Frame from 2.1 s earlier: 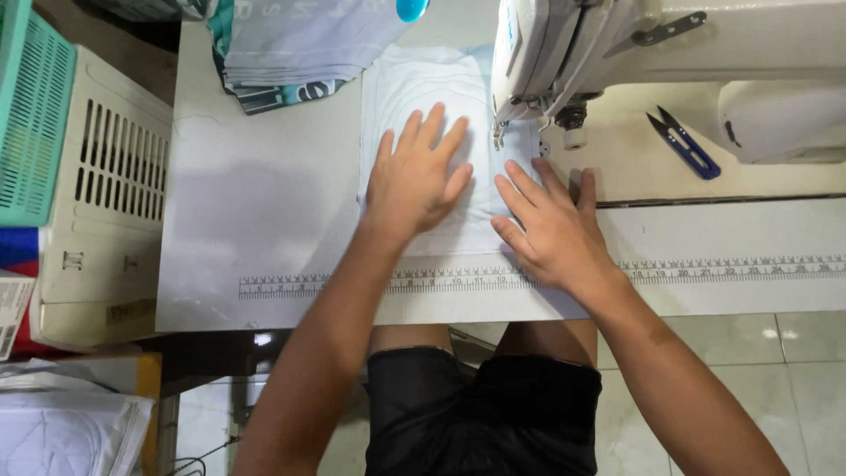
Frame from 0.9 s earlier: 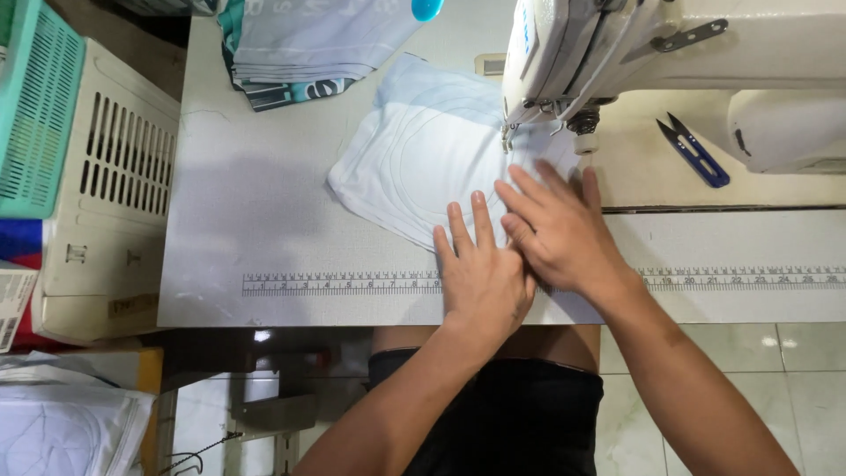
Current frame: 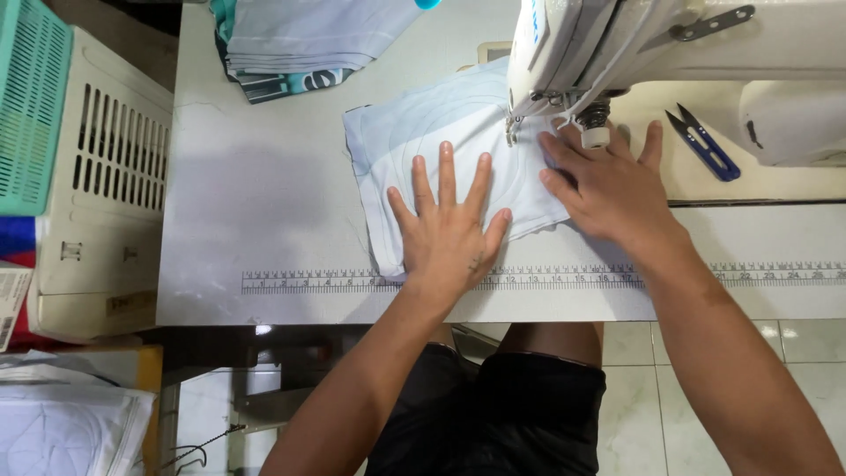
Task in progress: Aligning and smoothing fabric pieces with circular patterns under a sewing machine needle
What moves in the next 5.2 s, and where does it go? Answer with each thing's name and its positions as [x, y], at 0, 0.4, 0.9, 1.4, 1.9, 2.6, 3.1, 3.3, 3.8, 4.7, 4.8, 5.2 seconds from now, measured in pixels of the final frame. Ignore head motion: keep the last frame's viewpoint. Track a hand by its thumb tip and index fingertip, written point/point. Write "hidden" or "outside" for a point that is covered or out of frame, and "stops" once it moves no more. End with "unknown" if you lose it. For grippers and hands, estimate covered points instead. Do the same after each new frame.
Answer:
white and pale blue fabric square with stitched circles: [460, 169] [470, 161] [469, 139] [460, 132] [462, 140] [448, 151] [452, 153] [458, 155] [465, 162] [465, 148] [461, 145] [465, 151]
left hand: [509, 211]/[484, 158] [520, 220]/[508, 175] [474, 176]/[451, 127] [501, 217]/[487, 167] [538, 243]/[518, 193] [535, 223]/[501, 173] [511, 194]/[503, 135] [524, 208]/[491, 153] [527, 216]/[499, 162] [533, 248]/[514, 194] [540, 263]/[520, 200] [599, 301]/[576, 258]
right hand: [545, 173]/[547, 138] [527, 196]/[526, 159] [522, 189]/[533, 149] [523, 179]/[524, 145] [522, 191]/[529, 163] [548, 166]/[544, 136] [553, 173]/[538, 156] [559, 160]/[546, 136] [529, 191]/[524, 163] [523, 193]/[518, 173] [521, 195]/[515, 172] [516, 213]/[500, 187]

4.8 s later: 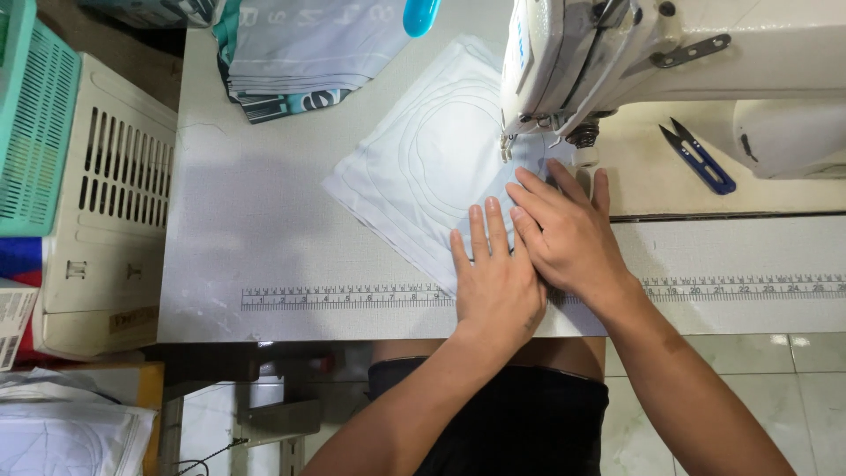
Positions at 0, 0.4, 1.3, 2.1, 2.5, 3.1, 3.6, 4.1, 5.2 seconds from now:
white and pale blue fabric square with stitched circles: [456, 161] [460, 168] [456, 161] [451, 174] [457, 172] [465, 176] [467, 167] stops
left hand: [536, 278]/[515, 215] [595, 315]/[572, 272] [500, 226]/[467, 174] [569, 298]/[532, 239] [626, 311]/[580, 245] [511, 241]/[481, 188] [529, 256]/[503, 197] [608, 316]/[578, 257] [500, 222]/[475, 172]
right hand: [515, 210]/[509, 187] [510, 229]/[495, 202] [538, 210]/[530, 178] [530, 191]/[528, 186] [514, 187]/[538, 157] [540, 182]/[564, 142] [519, 210]/[511, 185] [466, 234]/[459, 203] [544, 200]/[550, 181]

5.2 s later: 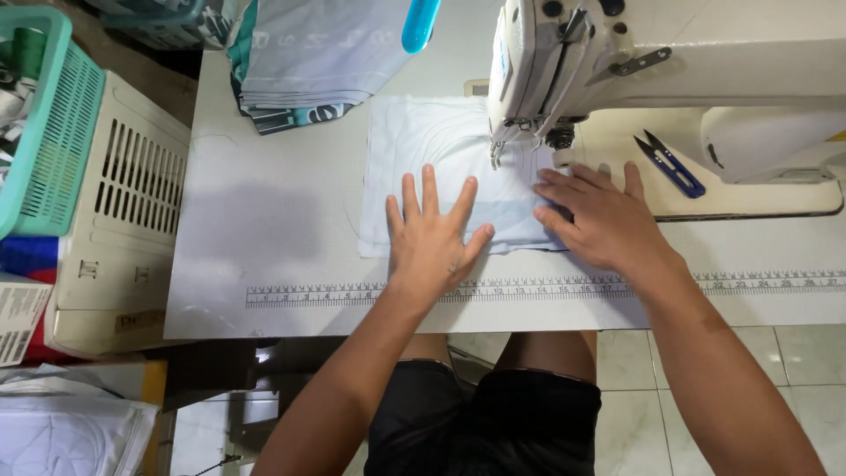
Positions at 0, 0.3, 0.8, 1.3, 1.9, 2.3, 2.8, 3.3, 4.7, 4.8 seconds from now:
white and pale blue fabric square with stitched circles: [463, 176] [466, 182] [467, 171] [457, 169] [466, 168] [463, 169] [451, 166] [447, 148] [437, 104] [440, 102]
left hand: [492, 224]/[469, 179] [510, 257]/[481, 204] [470, 185]/[469, 145] [492, 225]/[463, 176] [517, 251]/[498, 241] [500, 210]/[462, 164] [548, 247]/[506, 195] [456, 159]/[433, 124] [460, 126]/[456, 91] [463, 128]/[458, 94]
right hand: [533, 203]/[539, 189] [541, 182]/[554, 171] [503, 224]/[505, 195] [521, 183]/[525, 168] [516, 206]/[516, 200] [517, 190]/[529, 183] [521, 164]/[526, 148] [527, 204]/[511, 170] [784, 179]/[797, 159] [778, 191]/[797, 165]

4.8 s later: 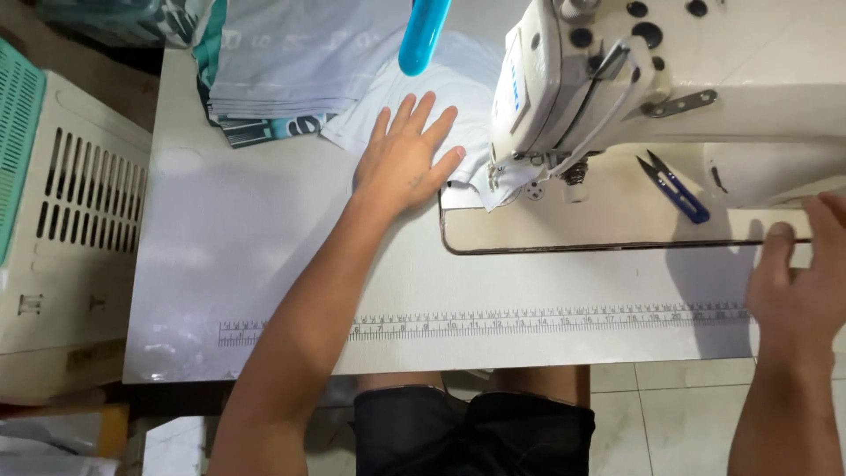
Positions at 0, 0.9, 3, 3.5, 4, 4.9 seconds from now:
white and pale blue fabric square with stitched circles: [434, 119] [431, 126] [437, 136] [436, 138] [430, 161] [313, 273]
blue thread snips: [675, 189] [675, 189] [675, 189] [675, 189] [675, 189] [536, 254]
left hand: [459, 149]/[453, 110] [457, 157]/[451, 116] [509, 206]/[480, 141] [509, 208]/[480, 143] [491, 240]/[461, 170] [388, 244]/[357, 192]
right hand: [786, 225]/[806, 198] [777, 243]/[793, 217] unknown

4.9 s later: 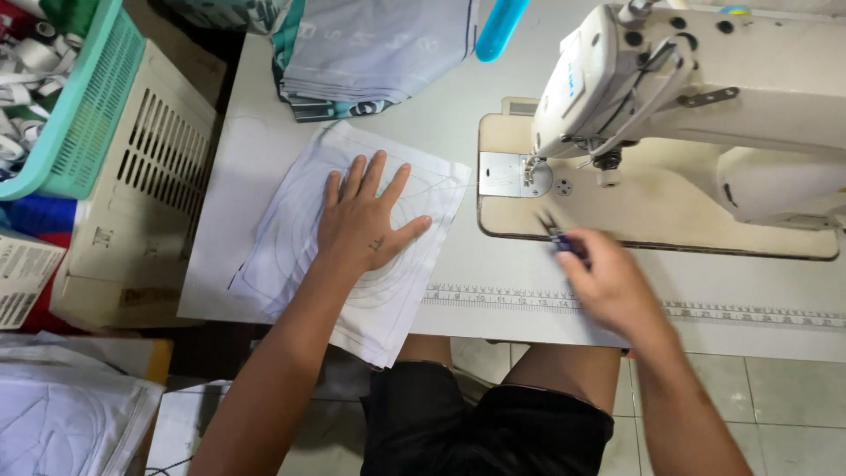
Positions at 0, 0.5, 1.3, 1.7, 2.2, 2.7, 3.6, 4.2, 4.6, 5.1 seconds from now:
white and pale blue fabric square with stitched circles: [354, 241] [326, 243] [323, 246] [323, 246] [323, 246] [333, 252] [463, 287] [536, 279] [551, 274] [582, 271]
blue thread snips: [563, 241] [438, 213] [595, 259] [617, 261] [597, 260] [502, 283] [717, 210] [724, 214] stops
left hand: [430, 217]/[405, 171] [389, 201]/[349, 164] [495, 174]/[496, 142] [514, 103]/[513, 112] [514, 105]/[520, 83] [262, 254]/[254, 246] [492, 313]/[472, 257] [523, 246]/[499, 189] [531, 240]/[514, 186] [533, 256]/[513, 194]
right hand: [563, 250]/[567, 232] [438, 209]/[436, 210] [592, 278]/[606, 248] [609, 275]/[628, 253] [599, 280]/[612, 254] [513, 299]/[508, 283] [681, 234]/[684, 221] [553, 237]/[566, 200] [565, 233]/[585, 197] [529, 239]/[540, 197]

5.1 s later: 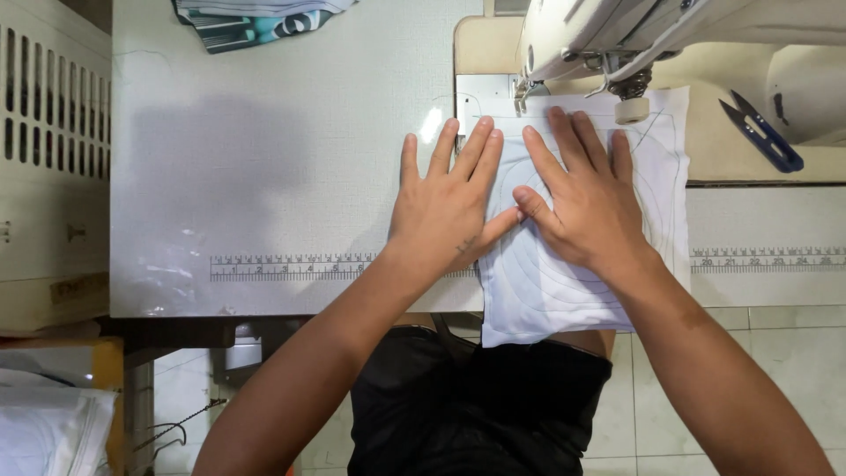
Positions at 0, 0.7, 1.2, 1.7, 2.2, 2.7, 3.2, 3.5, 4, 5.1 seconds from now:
white and pale blue fabric square with stitched circles: [582, 218] [578, 202] [578, 159] [573, 120] [577, 91] [572, 72] [561, 66] [543, 45] outside [452, 264]
left hand: [522, 209]/[495, 131] [522, 193]/[488, 111] [531, 215]/[507, 129] [525, 183]/[509, 95] [527, 165]/[495, 85] [527, 133]/[488, 55] [523, 133]/[505, 71] [521, 130]/[499, 66] [520, 12]/outside [445, 254]/[446, 179]
right hand: [516, 190]/[530, 132] [514, 194]/[531, 127] [517, 217]/[529, 147] [523, 192]/[527, 130] [532, 192]/[527, 128] [555, 166]/[541, 110] [574, 155]/[563, 107] [574, 119]/[603, 149] [600, 107]/[615, 101] [665, 201]/[666, 175]

